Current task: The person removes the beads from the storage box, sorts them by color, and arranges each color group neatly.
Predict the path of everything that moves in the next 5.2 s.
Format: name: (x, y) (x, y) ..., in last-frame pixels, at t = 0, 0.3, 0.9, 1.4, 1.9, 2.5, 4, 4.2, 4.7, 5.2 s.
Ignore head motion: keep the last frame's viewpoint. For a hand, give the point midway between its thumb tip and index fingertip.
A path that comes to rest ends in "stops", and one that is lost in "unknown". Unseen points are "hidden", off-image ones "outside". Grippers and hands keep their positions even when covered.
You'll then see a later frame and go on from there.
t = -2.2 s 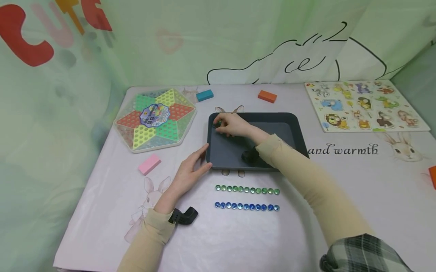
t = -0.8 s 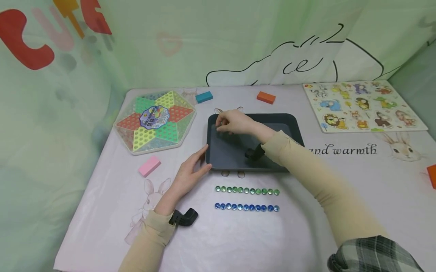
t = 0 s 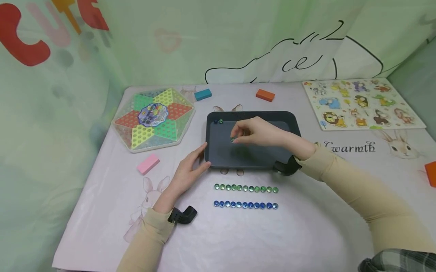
green glass bead: (232, 140) (250, 153) (281, 178) (282, 189) stops
green glass bead: (221, 122) (221, 122) (221, 122) (221, 122) (221, 122) (221, 122) (221, 122) (220, 122) (217, 127) (212, 128)
right hand: (243, 141) (260, 155) (290, 179) (292, 190) (291, 191) (289, 186) (233, 122) (231, 124) (228, 127) (222, 127)

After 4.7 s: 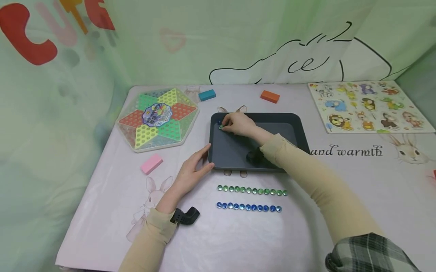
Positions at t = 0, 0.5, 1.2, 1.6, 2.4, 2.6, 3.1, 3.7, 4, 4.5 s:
green glass bead: (221, 128) (216, 129) (220, 128) (232, 125) (266, 144) (276, 153) (292, 173) (294, 190) stops
right hand: (232, 128) (226, 128) (231, 128) (243, 127) (277, 146) (286, 155) (302, 176) (304, 192) stops

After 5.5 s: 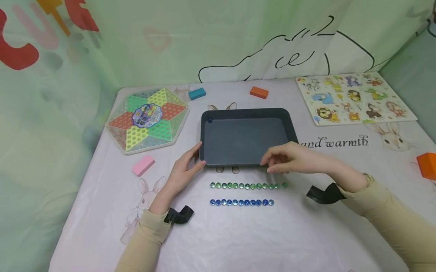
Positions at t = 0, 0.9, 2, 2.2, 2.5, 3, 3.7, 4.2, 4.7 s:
blue glass bead: (210, 120) (210, 120) (208, 124) (208, 125) (208, 127) (208, 129) (233, 133) (261, 154) (274, 185)
right hand: (275, 170) (230, 122) (215, 125) (217, 125) (218, 128) (217, 129) (244, 135) (272, 157) (285, 187)

